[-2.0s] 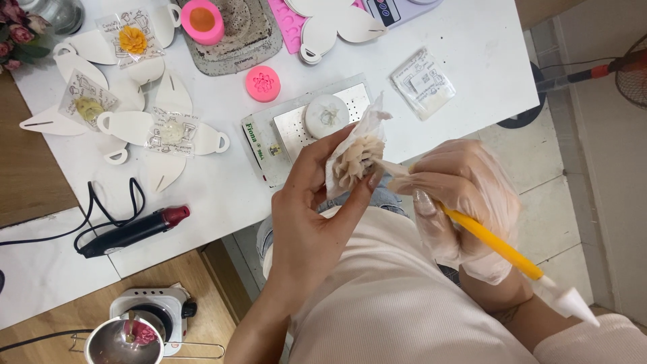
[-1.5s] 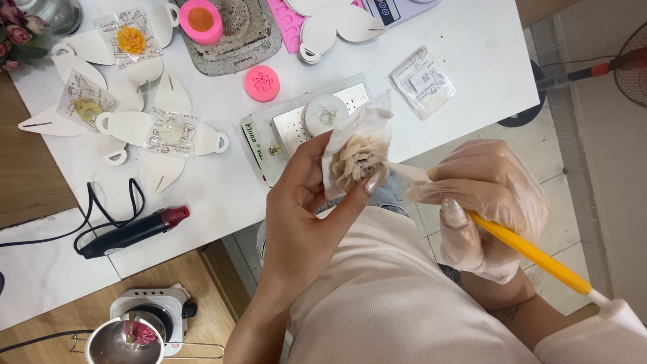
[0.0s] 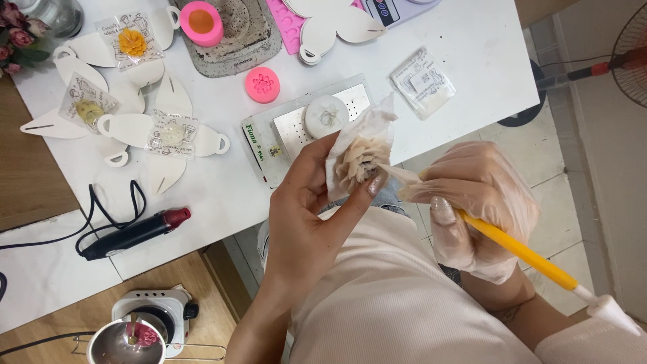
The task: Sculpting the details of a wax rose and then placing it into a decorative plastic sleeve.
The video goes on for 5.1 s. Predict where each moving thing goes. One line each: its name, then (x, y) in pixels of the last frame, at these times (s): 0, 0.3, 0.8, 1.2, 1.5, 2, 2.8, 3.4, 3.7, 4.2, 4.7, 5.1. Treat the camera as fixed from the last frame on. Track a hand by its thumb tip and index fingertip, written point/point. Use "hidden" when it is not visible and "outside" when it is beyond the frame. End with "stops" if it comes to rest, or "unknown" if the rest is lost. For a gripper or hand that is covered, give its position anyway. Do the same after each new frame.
beige wax rose on white tissue: (362, 160) (367, 163) (366, 166) (365, 166) (365, 165) (366, 167) (359, 144) (378, 120) (395, 108) (407, 95) (411, 89) (411, 90)
yellow sculpting tool with white tips: (505, 241) (515, 242) (539, 174) (529, 173) (550, 167) (542, 198) (516, 193) (545, 160) (560, 138) (601, 96) (587, 123) (581, 132)
left hand: (369, 185)/(341, 130) (372, 191)/(350, 136) (370, 192)/(355, 137) (371, 190)/(348, 137) (369, 192)/(350, 142) (382, 200)/(352, 135) (371, 172)/(347, 116) (394, 143)/(377, 91) (415, 129)/(396, 85) (433, 107)/(401, 75) (437, 102)/(405, 68) (436, 106)/(406, 69)
right hand: (430, 190)/(433, 186) (438, 188)/(439, 190) (466, 158)/(453, 161) (446, 159)/(435, 169) (482, 151)/(467, 157) (457, 174)/(445, 180) (427, 148)/(423, 157) (447, 115)/(437, 128) (453, 125)/(453, 123) (481, 87)/(480, 94) (469, 98)/(473, 95) (460, 107)/(469, 98)

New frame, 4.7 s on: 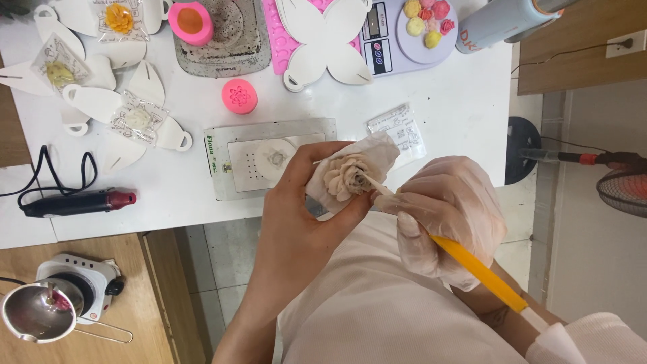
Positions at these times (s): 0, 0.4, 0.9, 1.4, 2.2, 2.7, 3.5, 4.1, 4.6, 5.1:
beige wax rose on white tissue: (350, 175) (349, 176) (349, 179) (349, 182) (341, 174) (316, 133) (327, 186) (359, 208) (366, 206) (365, 205)
yellow sculpting tool with white tips: (475, 267) (466, 274) (513, 193) (492, 245) (467, 189) (481, 197) (513, 216) (518, 321) (514, 301) (514, 293)
left hand: (367, 195)/(352, 152) (365, 198)/(352, 153) (367, 199)/(350, 155) (368, 201)/(354, 158) (356, 190)/(339, 152) (321, 143)/(306, 112) (346, 205)/(316, 165) (379, 229)/(357, 179) (385, 229)/(367, 177) (385, 226)/(365, 176)
right hand: (394, 203)/(398, 202) (383, 209)/(391, 205) (438, 169)/(422, 173) (409, 198)/(408, 202) (433, 168)/(418, 168) (396, 113)/(389, 119) (461, 194)/(431, 189) (439, 261)/(435, 251) (431, 240)/(431, 235) (429, 233)/(429, 231)

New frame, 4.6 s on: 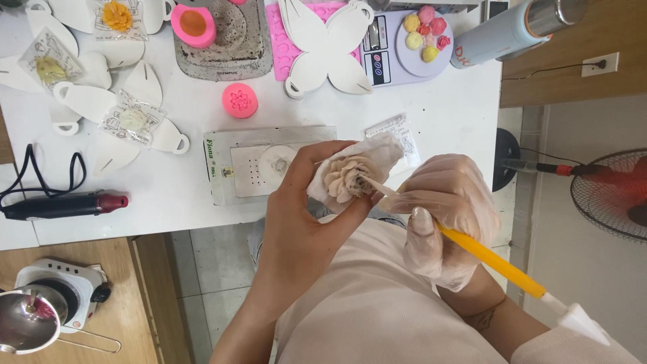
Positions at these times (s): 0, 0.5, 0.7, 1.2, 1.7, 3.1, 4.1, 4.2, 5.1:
yellow sculpting tool with white tips: (485, 255) (485, 249) (486, 245) (517, 198) (496, 207) (495, 184) (500, 203) (494, 202) (482, 205)
left hand: (368, 197)/(352, 148) (368, 195)/(350, 148) (368, 198)/(353, 153) (366, 200)/(352, 157) (369, 197)/(355, 152) (367, 209)/(357, 167) (364, 208)/(353, 165) (364, 206)/(352, 162) (362, 200)/(349, 157)
right hand: (411, 202)/(411, 201) (410, 197)/(409, 199) (407, 191)/(411, 196) (440, 170)/(424, 185) (416, 175)/(411, 185) (412, 171)/(409, 185) (413, 180)/(411, 189) (406, 179)/(410, 187) (401, 176)/(405, 184)

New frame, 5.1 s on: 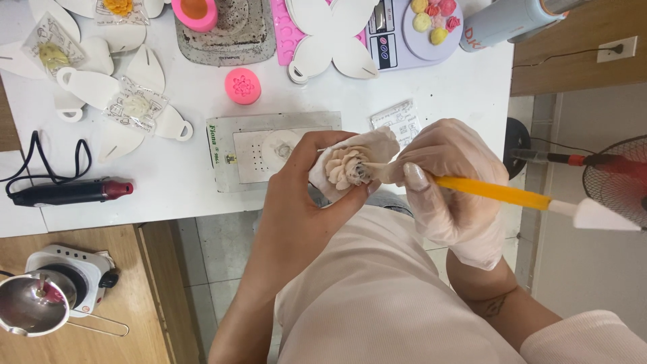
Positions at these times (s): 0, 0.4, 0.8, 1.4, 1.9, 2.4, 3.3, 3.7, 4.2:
beige wax rose on white tissue: (350, 166) (349, 165) (349, 165) (353, 165) (358, 154) (358, 151) (348, 144) (353, 144) (354, 145)
yellow sculpting tool with white tips: (492, 191) (490, 201) (492, 203) (510, 204) (510, 191) (494, 199) (492, 211) (479, 210) (475, 214)
left hand: (366, 187)/(354, 142) (366, 184)/(352, 142) (367, 185)/(355, 143) (373, 186)/(354, 142) (371, 189)/(341, 128) (366, 185)/(338, 128) (362, 176)/(330, 117) stops
right hand: (407, 161)/(411, 170) (403, 168)/(408, 171) (405, 170)/(409, 176) (424, 169)/(423, 179) (423, 161)/(422, 169) (406, 160)/(405, 172) (402, 167)/(404, 174) (390, 167)/(397, 173) (388, 174)/(397, 178)

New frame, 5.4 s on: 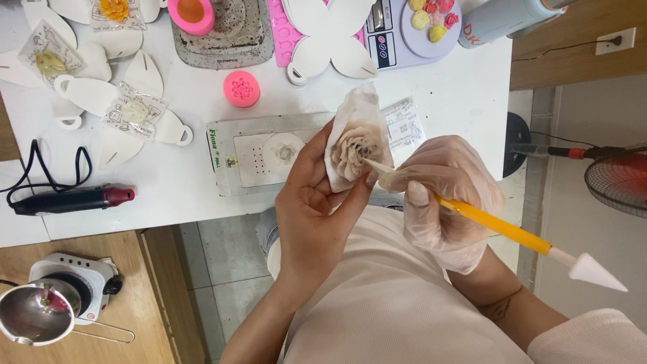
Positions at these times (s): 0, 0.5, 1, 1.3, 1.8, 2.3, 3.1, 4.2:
yellow sculpting tool with white tips: (487, 220) (483, 228) (480, 234) (476, 234) (472, 236) (476, 240) (478, 234) (490, 218)
right hand: (405, 175)/(411, 178) (400, 180)/(410, 182) (394, 185)/(408, 179) (393, 184)/(404, 183) (388, 183)/(402, 178) (389, 188)/(404, 182) (392, 185)/(407, 181) (403, 172)/(415, 175)

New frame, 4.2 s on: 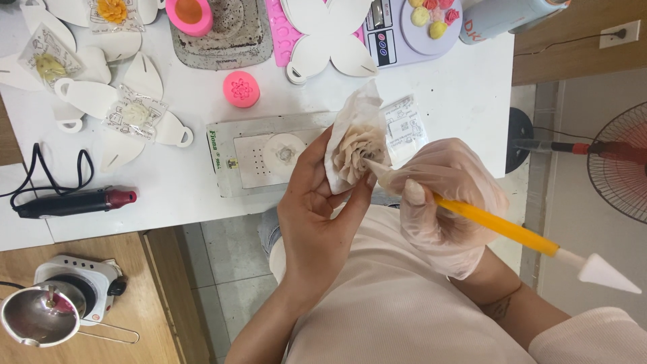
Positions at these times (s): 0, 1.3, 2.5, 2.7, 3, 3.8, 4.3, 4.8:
beige wax rose on white tissue: (358, 148) (363, 154) (353, 148) (307, 129) (302, 125) (313, 107) (304, 128) (327, 161)
yellow sculpting tool with white tips: (492, 221) (510, 211) (556, 188) (545, 176) (452, 162) (427, 205) (405, 204) (407, 191)
left hand: (367, 184)/(335, 130) (371, 187)/(345, 136) (337, 164)/(333, 135) (255, 141)/(289, 114) (272, 136)/(293, 117) (280, 94)/(309, 94) (288, 103)/(308, 115) (312, 155)/(330, 151)
right hand: (404, 175)/(416, 177) (428, 169)/(429, 181) (477, 155)/(457, 162) (492, 145)/(462, 142) (425, 136)/(413, 115) (435, 187)/(417, 132) (390, 166)/(397, 164) (384, 175)/(382, 178)

